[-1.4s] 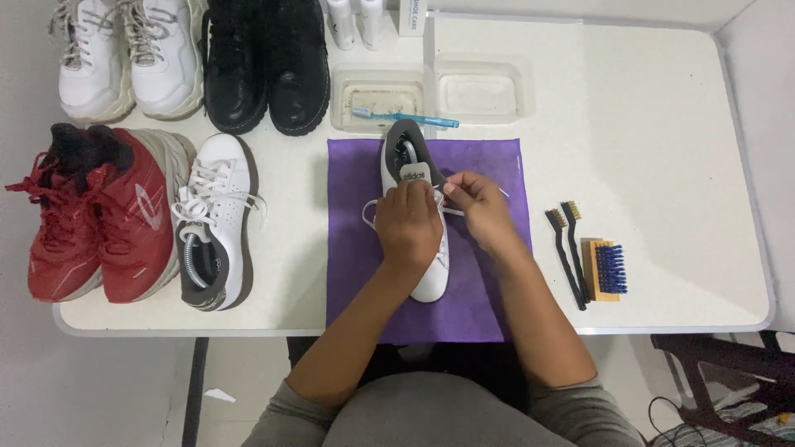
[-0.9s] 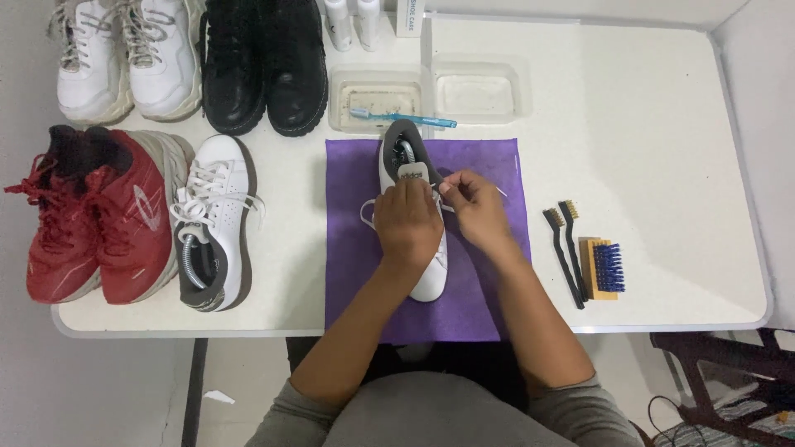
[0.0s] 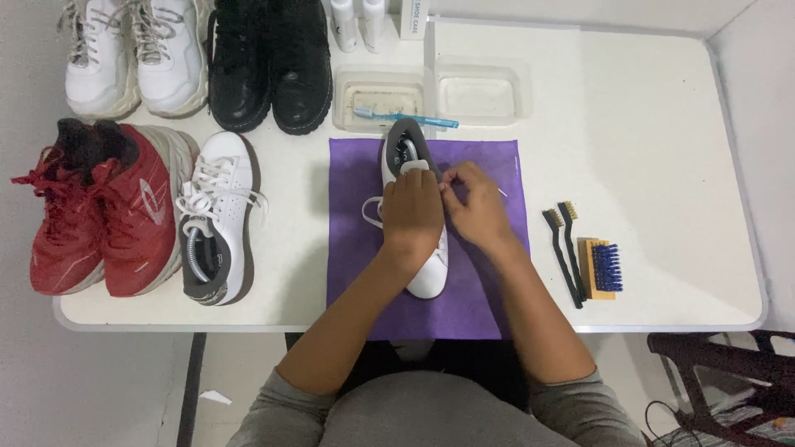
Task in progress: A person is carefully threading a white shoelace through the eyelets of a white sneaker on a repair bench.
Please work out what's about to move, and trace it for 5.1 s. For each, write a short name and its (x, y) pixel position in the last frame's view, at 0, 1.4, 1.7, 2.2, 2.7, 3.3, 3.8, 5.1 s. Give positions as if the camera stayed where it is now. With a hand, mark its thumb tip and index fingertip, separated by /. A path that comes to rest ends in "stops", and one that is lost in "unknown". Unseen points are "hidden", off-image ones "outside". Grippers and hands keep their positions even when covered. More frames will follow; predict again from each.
white shoelace: (442, 189) (442, 192) (443, 190) (437, 201) (440, 200) (426, 188) (416, 194) (425, 194)
left hand: (427, 191)/(425, 187) (428, 186)/(429, 186) (429, 184)/(426, 186) (425, 189)/(431, 186) (428, 181)/(431, 182) (357, 180)/(363, 159) (374, 191)/(386, 174) (435, 217)/(408, 167)
right hand: (442, 185)/(443, 180) (443, 193)/(442, 179) (443, 196)/(441, 183) (444, 197)/(442, 183) (444, 183)/(444, 178) (471, 176)/(463, 180) (453, 174)/(446, 189) (448, 176)/(446, 186)

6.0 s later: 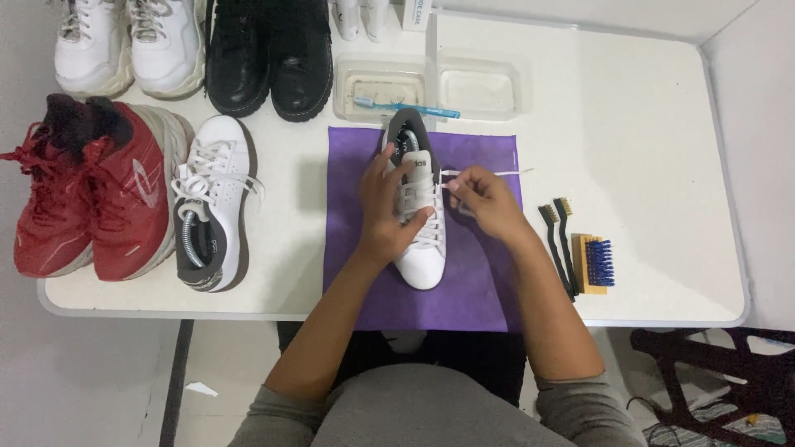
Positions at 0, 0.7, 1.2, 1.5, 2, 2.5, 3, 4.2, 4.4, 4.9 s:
white shoelace: (426, 190) (418, 172) (416, 192) (408, 192) (401, 190) (394, 189) (399, 192) (452, 175) (455, 173) (383, 178)
left hand: (432, 206)/(413, 165) (367, 144)/(380, 141) (391, 192)/(407, 149) (389, 195)/(406, 164) (373, 189)/(398, 164) (384, 179)/(393, 167) (386, 180)/(392, 166) (388, 178)/(389, 168) (390, 177)/(389, 168) (313, 180)/(314, 182)
right hand: (452, 184)/(453, 185) (500, 201)/(481, 190) (489, 166)/(465, 162) (408, 190)/(404, 176) (412, 176)/(407, 176) (405, 174)/(402, 175) (403, 173)/(401, 171) (403, 181)/(392, 165) (404, 191)/(390, 163) (409, 177)/(398, 150)

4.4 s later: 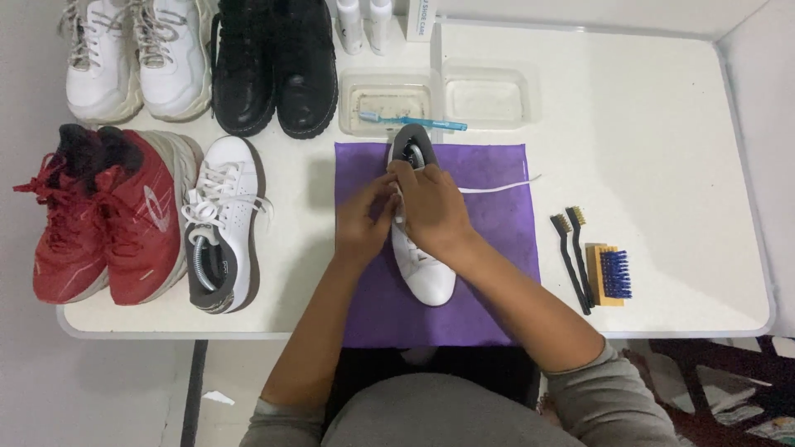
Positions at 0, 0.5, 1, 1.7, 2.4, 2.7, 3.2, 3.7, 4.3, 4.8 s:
white shoelace: (462, 190) (389, 196) (419, 230) (417, 205) (424, 210) (422, 211) (422, 211) (424, 210) (421, 229) (417, 228)
left hand: (396, 196)/(395, 187) (319, 201)/(320, 203) (395, 194)/(390, 196) (310, 208)/(317, 211) (395, 193)/(397, 193) (395, 195)/(398, 192) (398, 191)/(394, 204) (393, 188)/(399, 203) (393, 193)/(396, 193) (390, 193)/(396, 197)
right hand: (411, 209)/(396, 181) (415, 196)/(403, 168) (416, 191)/(402, 167) (444, 181)/(430, 161) (446, 191)/(448, 186) (428, 203)/(435, 195) (434, 198)/(441, 200) (438, 180)/(438, 178) (416, 181)/(421, 184) (411, 187)/(424, 201)

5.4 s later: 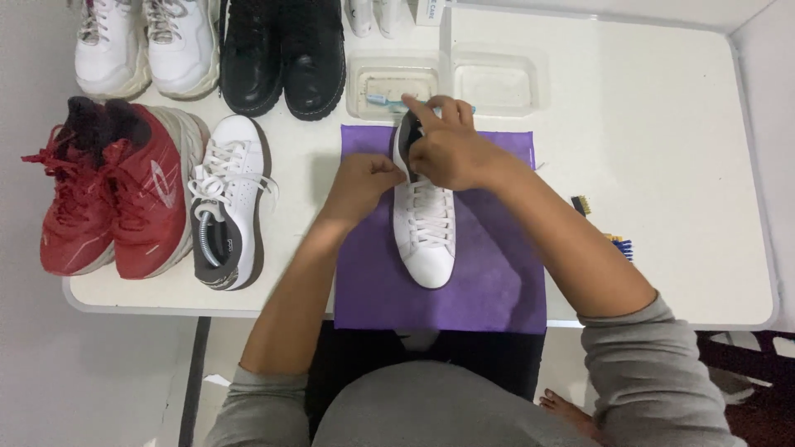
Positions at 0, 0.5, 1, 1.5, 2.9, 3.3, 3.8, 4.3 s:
left hand: (398, 174)/(403, 178) (396, 173)/(401, 174) (399, 177)/(405, 174) (395, 173)/(399, 172) (389, 174)/(402, 175) (383, 182)/(396, 176) (407, 183)/(397, 143) (412, 184)/(398, 148)
right hand: (417, 169)/(416, 170) (417, 175)/(420, 178) (432, 186)/(435, 184) (431, 175)/(435, 174) (455, 177)/(458, 189) (458, 182)/(459, 191) (449, 176)/(447, 145) (450, 175)/(449, 146)

